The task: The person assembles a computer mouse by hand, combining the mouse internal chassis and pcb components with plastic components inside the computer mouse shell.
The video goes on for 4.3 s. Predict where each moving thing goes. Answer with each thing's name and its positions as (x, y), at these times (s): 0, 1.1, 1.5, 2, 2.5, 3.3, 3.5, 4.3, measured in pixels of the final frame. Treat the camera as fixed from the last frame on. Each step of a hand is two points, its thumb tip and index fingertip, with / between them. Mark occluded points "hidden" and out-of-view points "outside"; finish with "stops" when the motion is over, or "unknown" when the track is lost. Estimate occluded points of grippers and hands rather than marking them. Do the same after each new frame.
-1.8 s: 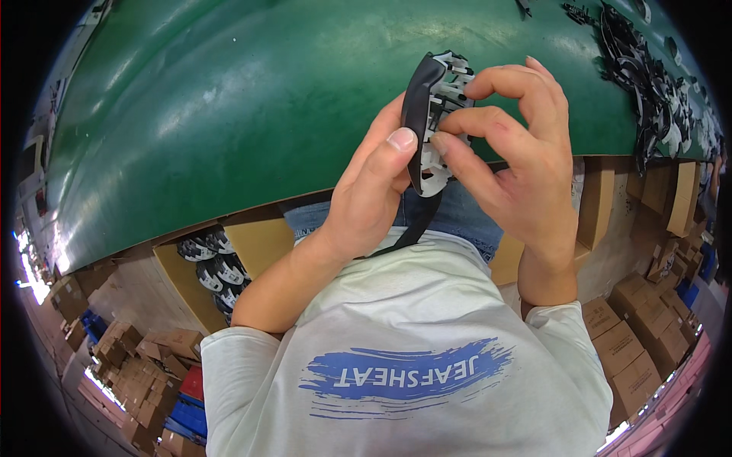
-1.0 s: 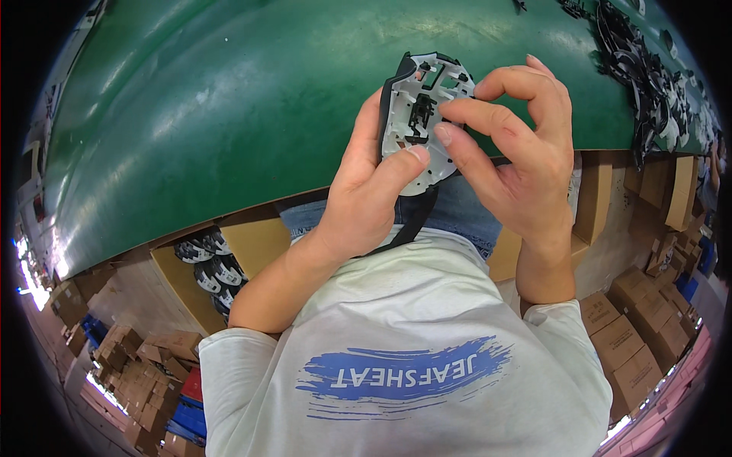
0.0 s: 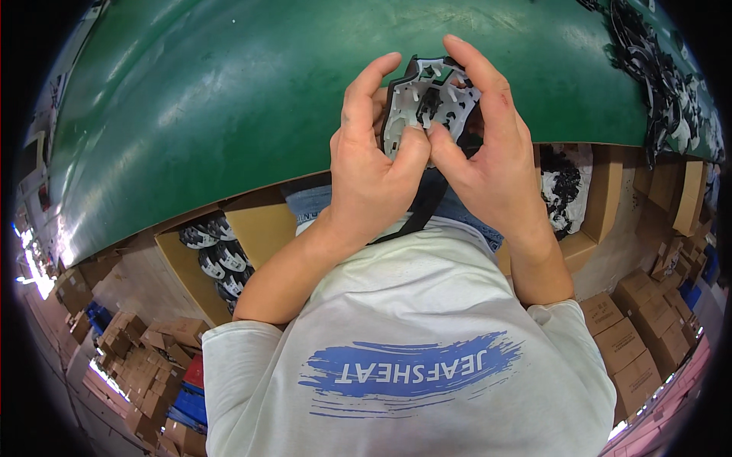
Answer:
black and white mouse shell: (429, 109) (440, 109) (409, 109) (185, 235) (258, 311) hidden hidden hidden
left hand: (410, 126)/(390, 59) (424, 127)/(407, 65) (348, 98)/(412, 99) (165, 249)/(181, 222) (264, 310)/(247, 315) (166, 239)/(145, 233) (167, 139)/(144, 119) outside
right hand: (442, 122)/(452, 46) (451, 120)/(440, 37) (412, 124)/(397, 13) (356, 138)/(319, 72) (396, 85)/(371, 48) (376, 128)/(342, 92) (411, 117)/(382, 78) (533, 49)/(541, 32)

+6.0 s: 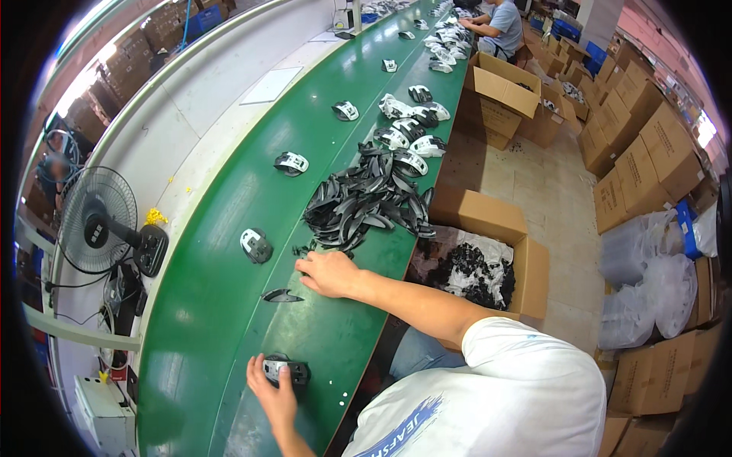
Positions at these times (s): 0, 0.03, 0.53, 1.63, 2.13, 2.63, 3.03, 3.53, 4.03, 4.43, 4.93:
black and white mouse shell: (286, 370) (286, 371) (282, 378) (284, 408) (283, 412) (286, 413) (280, 412) (297, 412) (288, 414) (295, 407) (296, 405)
small black plastic insert: hidden hidden hidden (311, 399) (309, 409) (311, 408) (306, 382) (199, 367) stops
small black plastic insert: hidden hidden (297, 245) (297, 245) (297, 245) (297, 245) (297, 245) (297, 245) (298, 248) (300, 348) (307, 393)
left hand: (287, 372)/(264, 355) (291, 372)/(264, 358) (304, 380)/(271, 363) (269, 410)/(280, 383) (271, 414)/(278, 386) (271, 414)/(281, 386) (267, 419)/(272, 391) (285, 419)/(287, 396) (279, 421)/(280, 397) (283, 412)/(289, 386) (284, 409)/(291, 386)
right hand: (304, 280)/(303, 267) (303, 281)/(302, 268) (311, 298)/(299, 283) (317, 403)/(308, 395) (323, 414)/(310, 413) (328, 416)/(314, 416) (317, 391)/(306, 389) (257, 341)/(246, 326) (297, 251)/(295, 240) (306, 344)/(288, 329) (318, 391)/(301, 386)

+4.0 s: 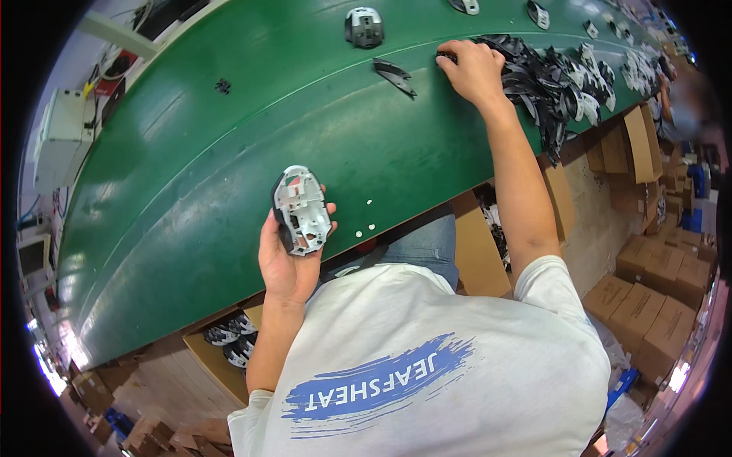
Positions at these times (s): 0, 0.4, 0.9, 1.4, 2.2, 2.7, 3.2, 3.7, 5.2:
black and white mouse shell: (301, 210) (321, 205) (331, 203) (331, 207) (338, 222) (333, 215) (363, 209) (362, 213) (337, 251)
small black plastic insert: (444, 56) (401, 139) (367, 199) (344, 216) (335, 223) (326, 220) (365, 207) (361, 207) hidden
left hand: (272, 212)/(296, 182) (288, 204)/(320, 176) (294, 201)/(330, 177) (296, 205)/(331, 178) (313, 230)/(324, 178) (295, 225)/(316, 175) (329, 262)/(319, 191) (353, 231)/(358, 203) (306, 264)/(325, 228)
right hand: (440, 58)/(443, 49) (412, 141)/(400, 110) (377, 205)/(365, 184) (351, 232)/(360, 209) (347, 230)/(352, 221) (359, 217)/(357, 200) (383, 189)/(367, 158) (365, 216)/(348, 150) (339, 260)/(308, 204)

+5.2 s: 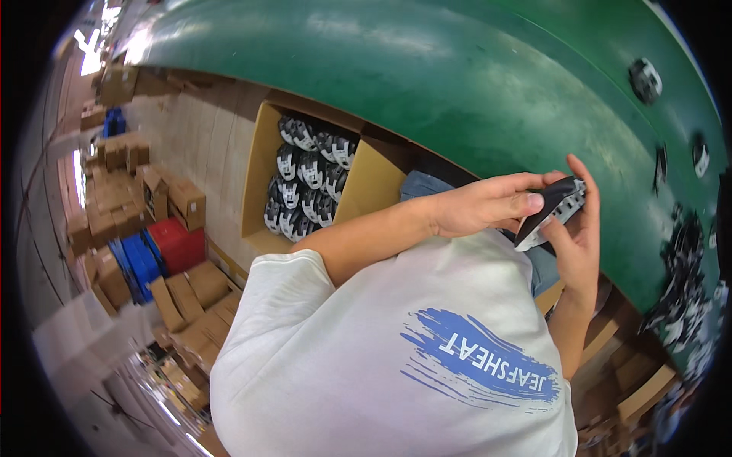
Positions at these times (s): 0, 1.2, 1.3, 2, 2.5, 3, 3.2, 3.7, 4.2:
black and white mouse shell: (645, 80) (645, 80) (645, 80) (631, 60) (603, 114) (611, 163) (624, 192) (613, 208) (603, 215)
small black plastic insert: (677, 210) (677, 210) (677, 210) (677, 210) (677, 210) (650, 210) (642, 215) (619, 211) (603, 219)
left hand: (538, 193)/(550, 183) (259, 101)/(250, 95) (268, 78)/(256, 69) (627, 73)/(624, 32) (587, 97)/(595, 87) (585, 130)/(613, 146) (601, 170)/(622, 156) (588, 228)/(621, 154) (576, 237)/(618, 166)
right hand: (544, 218)/(570, 157) (584, 189)/(590, 170) (620, 190)/(631, 178) (648, 181)/(662, 179) (673, 214)/(682, 218) (650, 217)/(659, 203) (636, 224)/(650, 214) (609, 230)/(619, 226) (598, 230)/(607, 228)

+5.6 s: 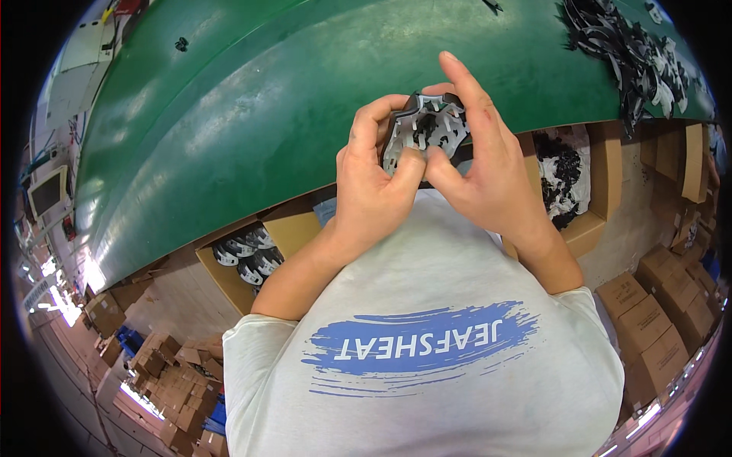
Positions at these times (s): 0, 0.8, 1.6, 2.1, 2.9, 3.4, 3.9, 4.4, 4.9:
black and white mouse shell: (426, 133) (421, 136) (435, 146) (424, 147) (334, 235) (321, 266) (254, 275) hidden hidden
small black plastic insert: (424, 127) (417, 132) (424, 142) (411, 141) hidden hidden hidden hidden hidden
left hand: (410, 147)/(402, 102) (407, 145)/(398, 108) (423, 177)/(413, 95) (391, 142)/(410, 98) (282, 233)/(295, 187) (306, 270)/(314, 234) (241, 272)/(248, 264) (257, 269)/(246, 272) (190, 171)/(172, 165)
right hand: (439, 152)/(440, 61) (430, 143)/(430, 69) (460, 170)/(431, 56) (424, 156)/(419, 54) (360, 232)/(306, 165) (344, 257)/(299, 243) (364, 223)/(335, 197) (393, 186)/(371, 157) (568, 36)/(578, 20)

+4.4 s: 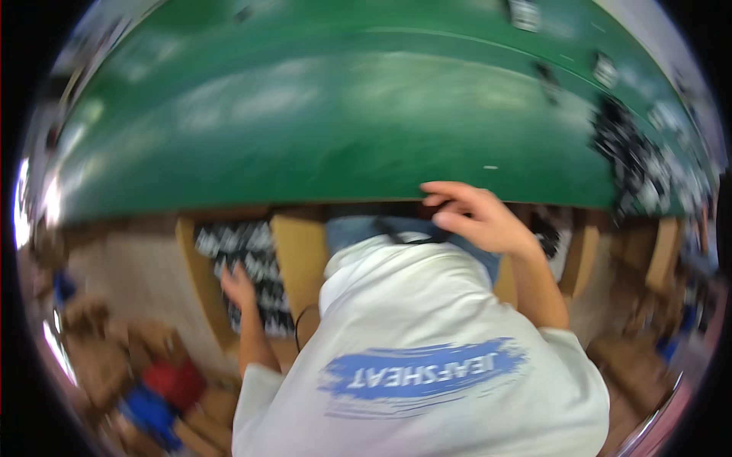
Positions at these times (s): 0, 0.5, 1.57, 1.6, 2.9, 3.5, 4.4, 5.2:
black and white mouse shell: (523, 13) (523, 13) (474, 50) (466, 59) (448, 150) (456, 163) (439, 196) (443, 198)
small black plastic insert: hidden hidden (595, 164) (591, 160) (450, 142) (456, 161) (441, 198) (444, 199)
left hand: (239, 258)/(225, 257) (243, 121)/(225, 105) (449, 26)/(479, 34) (437, 39)/(473, 43) (434, 151)/(456, 124) (446, 183)/(451, 144) (429, 208)/(430, 174) (430, 210)/(429, 170)
right hand: (447, 216)/(433, 186) (603, 143)/(614, 133) (588, 153)/(594, 149) (584, 152)/(590, 148) (465, 156)/(462, 135) (465, 166)/(479, 121) (447, 212)/(463, 148) (448, 214)/(457, 150)

